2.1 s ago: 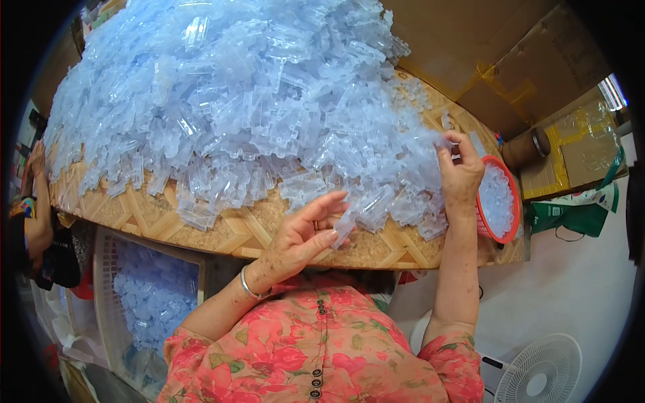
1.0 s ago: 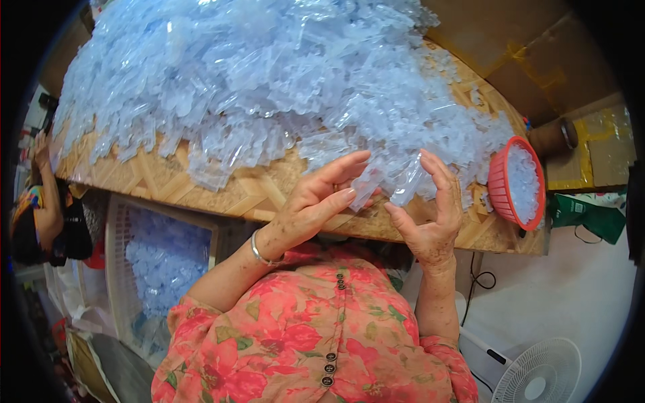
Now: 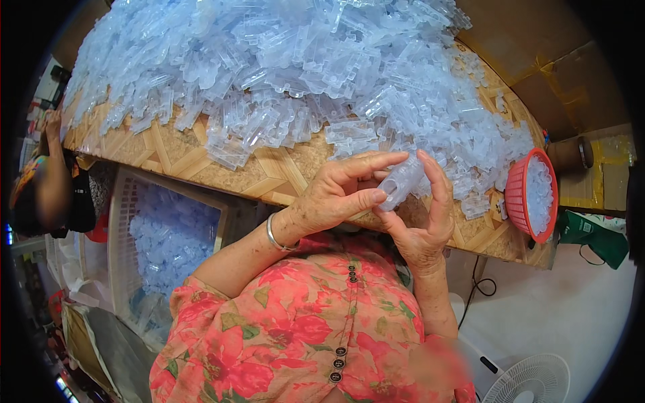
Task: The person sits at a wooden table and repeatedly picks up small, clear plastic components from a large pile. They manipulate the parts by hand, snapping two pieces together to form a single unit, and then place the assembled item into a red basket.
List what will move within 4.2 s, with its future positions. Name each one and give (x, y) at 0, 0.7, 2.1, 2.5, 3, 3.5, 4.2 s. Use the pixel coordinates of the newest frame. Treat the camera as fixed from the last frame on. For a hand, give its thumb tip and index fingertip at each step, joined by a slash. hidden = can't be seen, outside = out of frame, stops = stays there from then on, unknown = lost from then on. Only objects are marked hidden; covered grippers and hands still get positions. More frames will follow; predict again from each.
clear plastic housing half: (399, 181) (399, 183) (399, 195) (403, 210) (405, 204) stops
clear plastic housing half: (404, 184) (403, 186) (402, 197) (405, 212) (406, 206) stops
left hand: (382, 196)/(399, 154) (381, 198)/(400, 159) (388, 210)/(403, 180) (391, 219)/(408, 193) (388, 214)/(403, 190) (391, 217)/(406, 191) (392, 212)/(405, 187)
right hand: (377, 203)/(420, 160) (378, 201)/(419, 162) (390, 211)/(418, 171) (402, 223)/(414, 197) (460, 157)/(469, 137) (494, 101)/(496, 101) (442, 162)/(447, 134)

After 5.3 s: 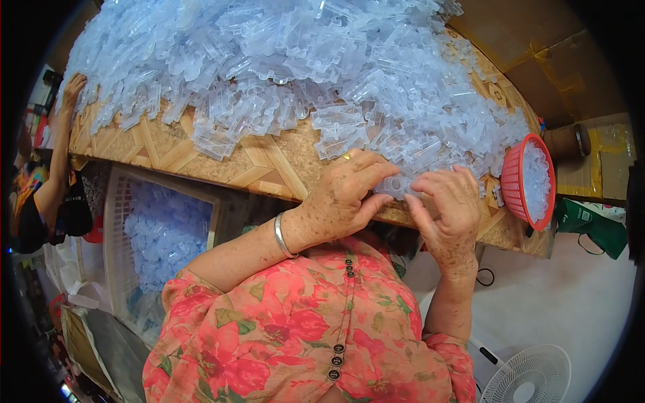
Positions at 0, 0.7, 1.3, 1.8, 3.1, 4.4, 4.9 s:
small clear plastic cap: (411, 191) hidden hidden hidden (432, 207) hidden hidden
right hand: (415, 196)/(419, 185) (407, 196)/(407, 186) (412, 198)/(400, 161) (420, 200)/(420, 182) (428, 215)/(435, 202) (396, 196)/(416, 166) (401, 190)/(404, 181)

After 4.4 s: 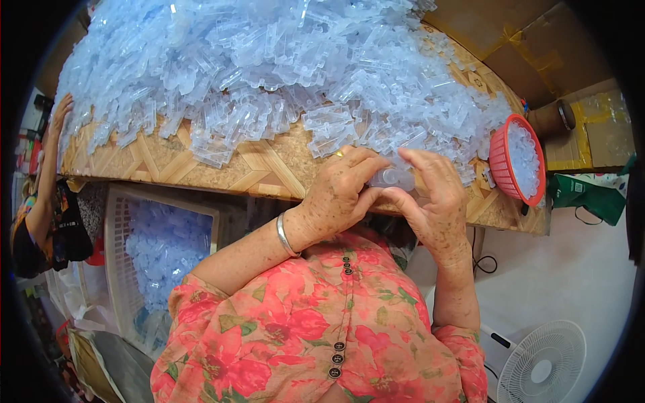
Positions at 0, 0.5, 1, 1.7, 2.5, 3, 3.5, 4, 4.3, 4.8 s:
clear plastic housing half: hidden hidden hidden hidden hidden hidden (441, 159) (401, 160) (388, 151) (393, 148)
left hand: (381, 191)/(388, 162) (380, 182)/(384, 167) (376, 181)/(382, 175) (377, 173)/(381, 168) (123, 252)/(122, 250) (252, 180)/(256, 156) (414, 157)/(413, 124) (393, 155)/(400, 151) (384, 153)/(383, 139) (388, 145)/(397, 132)
right hand: (389, 186)/(404, 156) (394, 181)/(395, 173) (386, 180)/(390, 179) (381, 175)/(385, 172) (442, 157)/(442, 148) (392, 156)/(421, 119) (472, 166)/(436, 131) (512, 98)/(510, 86) (512, 111)/(514, 110) (494, 79)/(494, 85)

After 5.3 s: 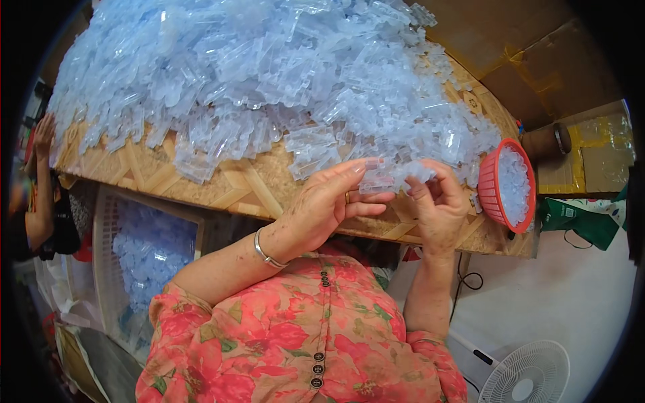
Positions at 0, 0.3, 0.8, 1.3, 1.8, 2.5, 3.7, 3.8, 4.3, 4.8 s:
clear plastic housing half: (381, 179) (370, 181) (369, 176) (383, 174) (389, 188) (393, 193) (366, 202) (366, 198) (369, 204) (368, 203)
clear plastic housing half: (413, 173) (390, 198) (391, 189) (393, 191) (393, 192) (396, 196) (367, 204) (368, 200) (371, 206) (370, 206)
left hand: (358, 165)/(378, 159) (376, 195)/(378, 164) (374, 196)/(378, 157) (363, 174)/(382, 150) (373, 195)/(388, 163) (375, 205)/(389, 173) (350, 209)/(363, 186) (351, 209)/(362, 185) (355, 216)/(368, 186) (356, 215)/(366, 187)
right hand: (410, 178)/(417, 162) (400, 196)/(399, 173) (364, 207)/(408, 164) (373, 212)/(417, 166) (363, 213)/(414, 163) (364, 212)/(417, 169) (368, 214)/(377, 188) (386, 203)/(396, 175) (484, 117)/(484, 112) (474, 102)/(471, 96)

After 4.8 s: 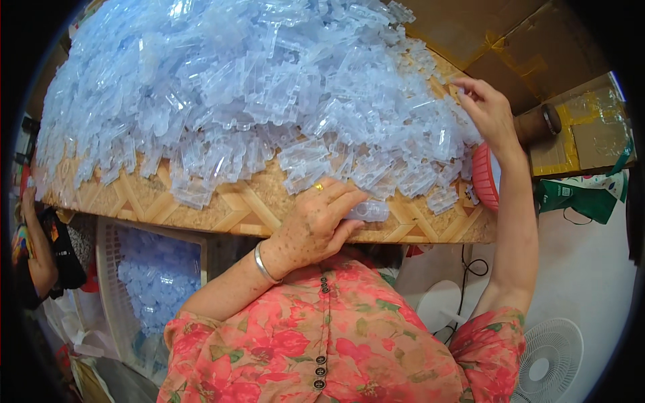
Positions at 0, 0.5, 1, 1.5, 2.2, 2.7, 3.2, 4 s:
small clear plastic cap: (455, 89) (396, 211) (410, 207) (367, 209) hidden hidden hidden hidden
right hand: (462, 96)/(459, 90) (399, 221)/(402, 207) (405, 218)/(413, 200) (367, 218)/(372, 202) (384, 222)/(398, 199) (375, 208)/(379, 203) (364, 204)/(364, 207) (360, 205)/(365, 208)

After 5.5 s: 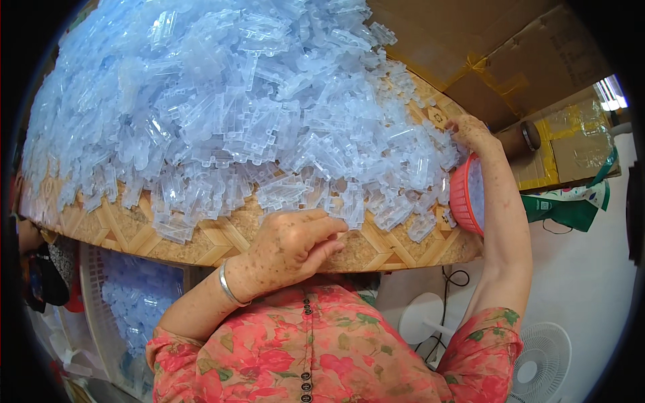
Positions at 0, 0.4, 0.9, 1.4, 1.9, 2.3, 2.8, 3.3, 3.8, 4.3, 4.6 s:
clear plastic housing half: hidden hidden (424, 145) (345, 239) (346, 237) (330, 232) (342, 227) (346, 228) (355, 223) (359, 223) (358, 236)
clear plastic housing half: hidden hidden hidden hidden hidden (395, 209) (404, 217) (368, 235) (364, 228) (365, 239) (362, 238)
left hand: (336, 242)/(342, 229) (322, 241)/(326, 226) (340, 238)/(344, 218) (350, 249)/(357, 227) (345, 249)/(343, 225) (336, 241)/(332, 219) (342, 239)/(344, 208) (346, 247)/(353, 207) (341, 237)/(353, 207) (344, 240)/(357, 200) (345, 250)/(357, 207)
right hand: (458, 136)/(450, 124) (458, 131)/(452, 125) (433, 153)/(428, 133) (359, 241)/(350, 224) (394, 219)/(404, 198) (386, 223)/(400, 202) (397, 233)/(408, 217) (380, 242)/(378, 218) (339, 246)/(383, 198) (345, 254)/(387, 207) (339, 257)/(377, 205)

